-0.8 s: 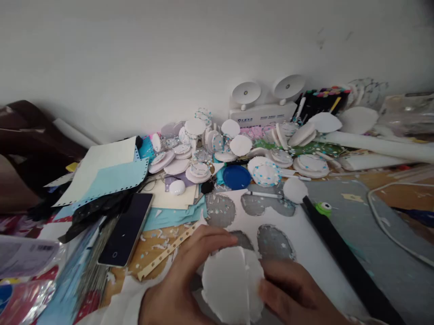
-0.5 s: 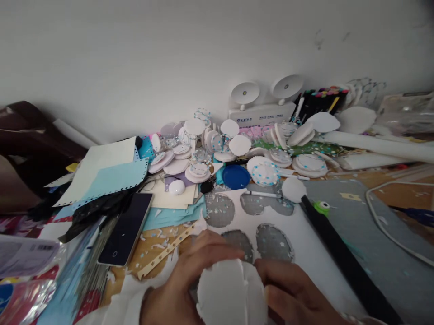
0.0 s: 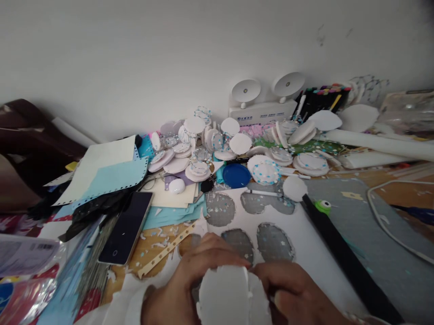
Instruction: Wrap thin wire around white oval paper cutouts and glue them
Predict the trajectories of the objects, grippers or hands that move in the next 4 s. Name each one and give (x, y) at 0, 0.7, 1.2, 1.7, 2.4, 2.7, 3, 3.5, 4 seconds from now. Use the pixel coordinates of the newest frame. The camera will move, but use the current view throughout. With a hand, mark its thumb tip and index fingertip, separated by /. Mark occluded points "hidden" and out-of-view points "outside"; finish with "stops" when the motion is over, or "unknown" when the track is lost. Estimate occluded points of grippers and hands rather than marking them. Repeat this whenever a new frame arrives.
white oval paper cutout: (233, 301) (230, 291) (214, 251) (235, 284) (235, 257) (233, 265) (239, 258) (239, 272) (238, 271)
right hand: (267, 299)/(272, 323) (254, 269)/(274, 293) (267, 288)/(297, 324) (250, 271)/(258, 279) (244, 271)/(263, 282) (241, 284)/(262, 289) (248, 261)/(265, 280) (242, 286)/(235, 283) (246, 289)/(233, 265)

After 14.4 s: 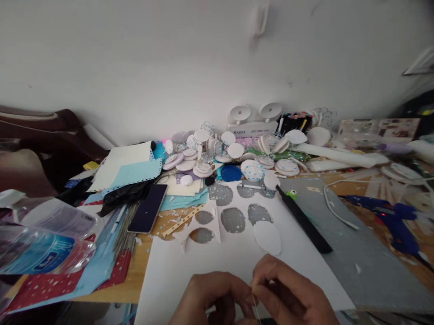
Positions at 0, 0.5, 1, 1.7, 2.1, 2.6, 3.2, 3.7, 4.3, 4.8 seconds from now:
thin twisted silver wire: hidden (244, 301) (244, 298) (242, 275) (248, 294) (245, 286) (245, 284) (241, 267) (235, 268) (247, 290)

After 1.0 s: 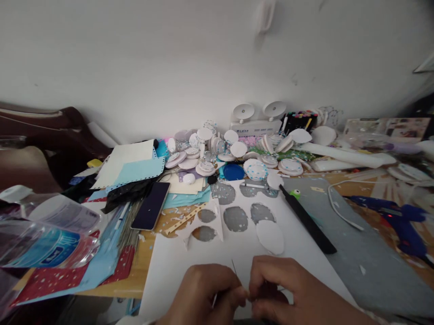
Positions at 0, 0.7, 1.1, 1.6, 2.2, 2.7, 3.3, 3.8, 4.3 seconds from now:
thin twisted silver wire: (247, 296) (245, 273) (252, 292) (249, 285) (249, 283) (245, 266) (239, 266) (250, 288) (248, 270)
right hand: (256, 296)/(255, 305) (263, 275)/(250, 284) (280, 294)/(251, 283) (277, 289)/(251, 283) (254, 274)/(257, 282) (256, 270)/(255, 280) (262, 275)/(247, 280) (263, 278)/(252, 283) (253, 278)/(250, 275)

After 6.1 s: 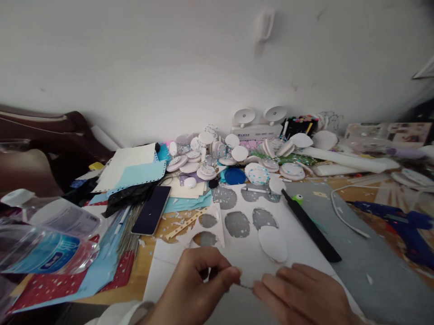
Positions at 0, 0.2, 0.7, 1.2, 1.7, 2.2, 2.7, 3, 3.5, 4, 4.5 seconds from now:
thin twisted silver wire: (246, 287) (249, 281) (246, 290) (253, 315) (246, 301) (248, 293) (253, 310) (254, 317) (252, 297) stops
left hand: (234, 267)/(231, 290) (235, 277)/(236, 260) (232, 281)/(240, 285) (244, 310)/(238, 318) (234, 297)/(234, 316) (238, 294)/(238, 313) (252, 314)/(254, 319) (250, 317)/outside outside/(246, 296) (244, 298)/(241, 304) (245, 283)/(244, 306)
right hand: (279, 296)/(256, 294) (260, 273)/(265, 294) (269, 289)/(257, 299) (286, 323)/(259, 315) (263, 310)/(260, 309) (260, 288)/(260, 295) (260, 299)/(260, 292) (271, 315)/outside (271, 293)/(262, 302) (265, 306)/(256, 300) (277, 290)/(261, 291)

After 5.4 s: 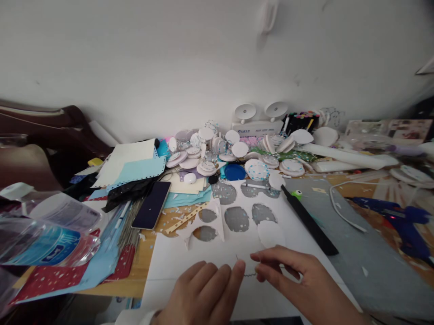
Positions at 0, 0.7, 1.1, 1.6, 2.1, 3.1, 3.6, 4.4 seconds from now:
thin twisted silver wire: (251, 275) (249, 286) (252, 278) (247, 275) (246, 279) (242, 269) (241, 250) (237, 226)
left hand: (228, 290)/(243, 265) (225, 279)/(236, 292) (232, 273)/(228, 281) (225, 274)/(227, 280) (226, 285)/(228, 304) (227, 269)/(227, 283) (228, 261)/(227, 258) (219, 222)/(225, 229)
right hand: (256, 263)/(249, 261) (300, 307)/(262, 296) (277, 273)/(262, 272) (264, 287)/(262, 290) (268, 272)/(266, 285) (250, 260)/(258, 266) (258, 244)/(265, 255) (257, 226)/(250, 231)

